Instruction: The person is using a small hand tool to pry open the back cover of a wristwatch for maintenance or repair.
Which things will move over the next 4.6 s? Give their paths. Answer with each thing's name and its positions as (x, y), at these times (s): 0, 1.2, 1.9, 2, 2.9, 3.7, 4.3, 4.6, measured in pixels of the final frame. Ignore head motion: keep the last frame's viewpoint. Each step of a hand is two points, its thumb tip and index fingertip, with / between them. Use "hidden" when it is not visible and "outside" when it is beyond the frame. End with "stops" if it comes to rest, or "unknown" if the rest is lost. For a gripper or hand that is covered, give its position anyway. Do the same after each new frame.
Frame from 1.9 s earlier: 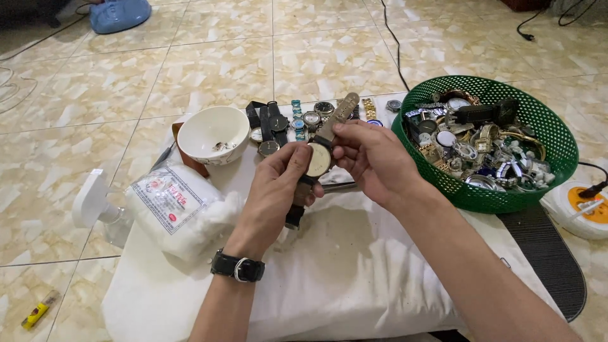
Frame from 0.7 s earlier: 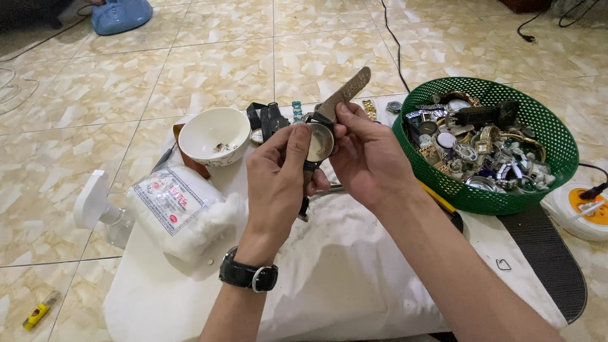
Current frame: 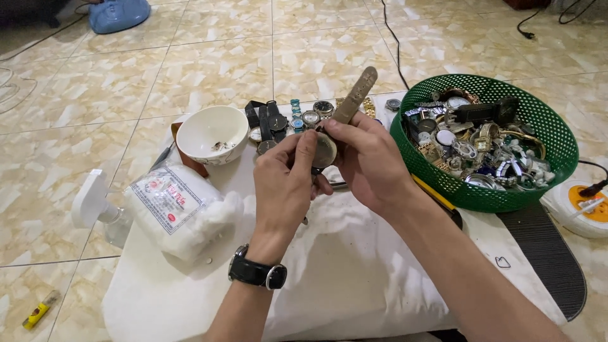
wristwatch with dark case and tan-lined leather strap: (322, 150) (301, 152) (301, 160) (313, 166) (306, 156) (312, 167) stops
left hand: (308, 135)/(321, 136) (306, 150)/(301, 140) (297, 158)/(297, 149) (307, 163)/(311, 155) (301, 151)/(305, 144) (310, 163)/(314, 160) (317, 164)/(321, 156) (318, 164)/(325, 164)
right hand: (323, 120)/(320, 121) (344, 143)/(341, 143) (346, 167)/(342, 157) (349, 162)/(343, 146) (348, 159)/(353, 158) (337, 168)/(335, 161) (353, 160)/(344, 148) (345, 156)/(336, 153)

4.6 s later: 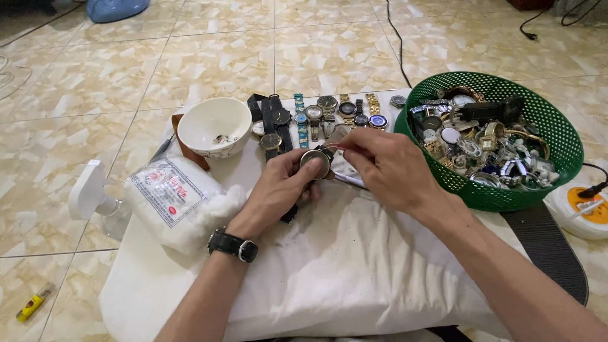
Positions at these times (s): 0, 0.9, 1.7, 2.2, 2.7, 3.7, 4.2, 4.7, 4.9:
pink tweezers: (345, 147) (342, 147) (344, 145) (349, 131) (339, 130) (339, 131) (343, 141) (336, 149) (337, 148)
left hand: (320, 160)/(327, 160) (320, 159)/(325, 159) (317, 154)/(325, 158) (314, 150)/(325, 155) (318, 154)/(327, 155) (314, 154)/(326, 159) stops
right hand: (348, 152)/(338, 149) (346, 150)/(340, 151) (343, 145)/(336, 148) (341, 146)/(341, 136) (329, 145)/(324, 146) (334, 152)/(341, 157) (336, 143)/(329, 146) (343, 145)/(325, 145) (343, 145)/(326, 147)

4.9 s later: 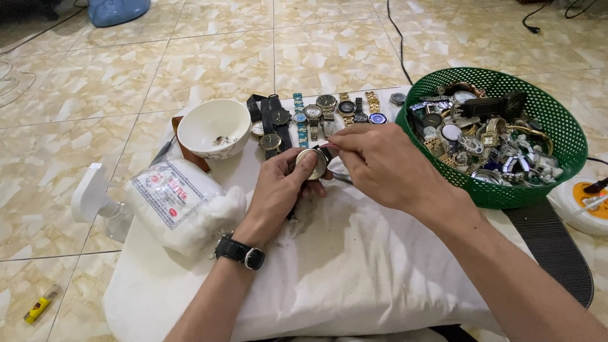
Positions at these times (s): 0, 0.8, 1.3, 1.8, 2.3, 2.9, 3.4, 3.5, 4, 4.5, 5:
pink tweezers: (335, 147) (356, 139) (342, 144) (329, 148) (328, 145) (327, 146) (327, 149) (326, 151) (327, 154) (332, 156) (333, 158)
left hand: (311, 154)/(324, 156) (314, 156)/(325, 161) (313, 155)/(323, 162) (315, 152)/(325, 153) (311, 151)/(323, 153) (313, 153)/(323, 153) (323, 156)/(327, 159) (323, 158)/(328, 160) stops
right hand: (342, 144)/(325, 146) (341, 142)/(332, 134) (325, 155)/(335, 154) (334, 146)/(340, 158) (333, 144)/(338, 156) (335, 144)/(342, 160) (336, 146)/(344, 164) (337, 149)/(345, 167) (342, 153)/(346, 167) (347, 151)/(348, 166) (352, 156)/(354, 167)

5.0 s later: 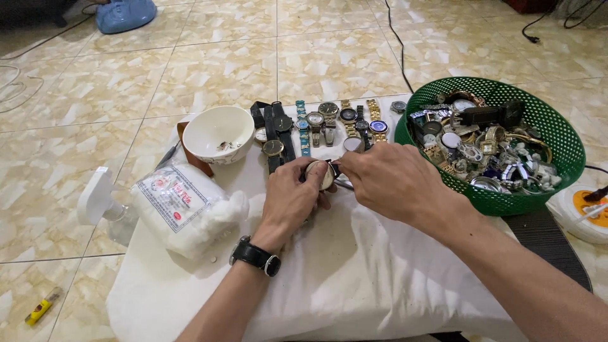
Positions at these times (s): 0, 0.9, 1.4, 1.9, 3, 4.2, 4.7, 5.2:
pink tweezers: (337, 163) (334, 158) (336, 161) (337, 164) (339, 164) (344, 163) (346, 162) (353, 165)
left hand: (325, 166)/(333, 172) (323, 162)/(331, 166) (320, 164)/(330, 171) (319, 164)/(330, 175) (322, 158)/(323, 153) stops
right hand: (356, 162)/(358, 173) (339, 157)/(346, 175) (347, 160)/(351, 173) (353, 164)/(348, 168) (350, 165)/(337, 164) (342, 167)/(333, 157) (343, 167)/(333, 156) (338, 166)/(332, 156)

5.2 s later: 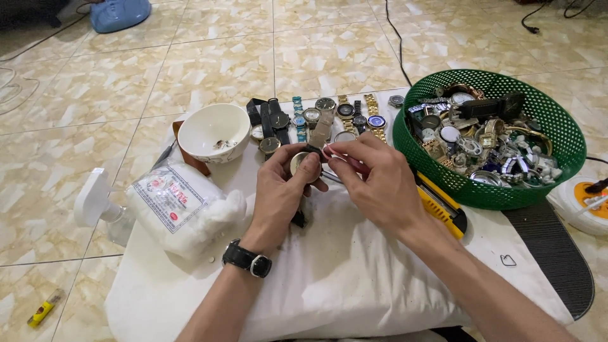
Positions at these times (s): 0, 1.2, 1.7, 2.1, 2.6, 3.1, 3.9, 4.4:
wristwatch with dark case and tan-lined leather strap: (305, 166) (304, 165) (305, 165) (305, 166) (306, 167) (312, 159) (317, 159) (317, 160)
pink tweezers: (348, 161) (334, 160) (334, 159) (338, 161) (337, 159) (348, 151) (357, 142) (357, 148)
left hand: (315, 154)/(313, 148) (313, 154)/(311, 148) (312, 154)/(312, 148) (312, 154)/(311, 147) (312, 156)/(312, 149) (314, 157)/(311, 138) (328, 163)/(322, 143) (332, 174)/(318, 142)
right hand: (333, 162)/(327, 152) (329, 164)/(322, 149) (329, 162)/(323, 152) (329, 165)/(324, 150) (329, 162)/(324, 150) (325, 142)/(328, 150) (328, 135)/(337, 144) (333, 135)/(342, 146)

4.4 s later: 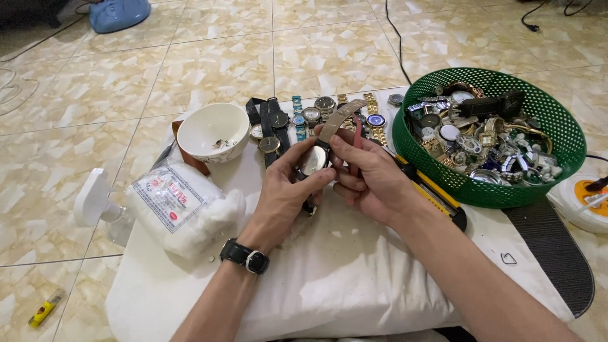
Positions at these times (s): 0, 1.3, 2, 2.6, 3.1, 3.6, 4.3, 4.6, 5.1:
pink tweezers: (356, 147) (360, 158) (359, 140) (335, 150) (333, 153) (340, 150) (336, 149) (335, 148) (326, 152)
left hand: (331, 174)/(317, 141) (344, 175)/(318, 140) (339, 170)/(315, 141) (339, 173)/(316, 144) stops
right hand: (332, 134)/(341, 145) (340, 136)/(342, 156) (345, 127)/(345, 148) (335, 150)/(341, 155) (336, 157)/(337, 163) (348, 156)/(339, 159) (341, 154)/(333, 160) (341, 159)/(331, 159) (334, 150)/(337, 167)

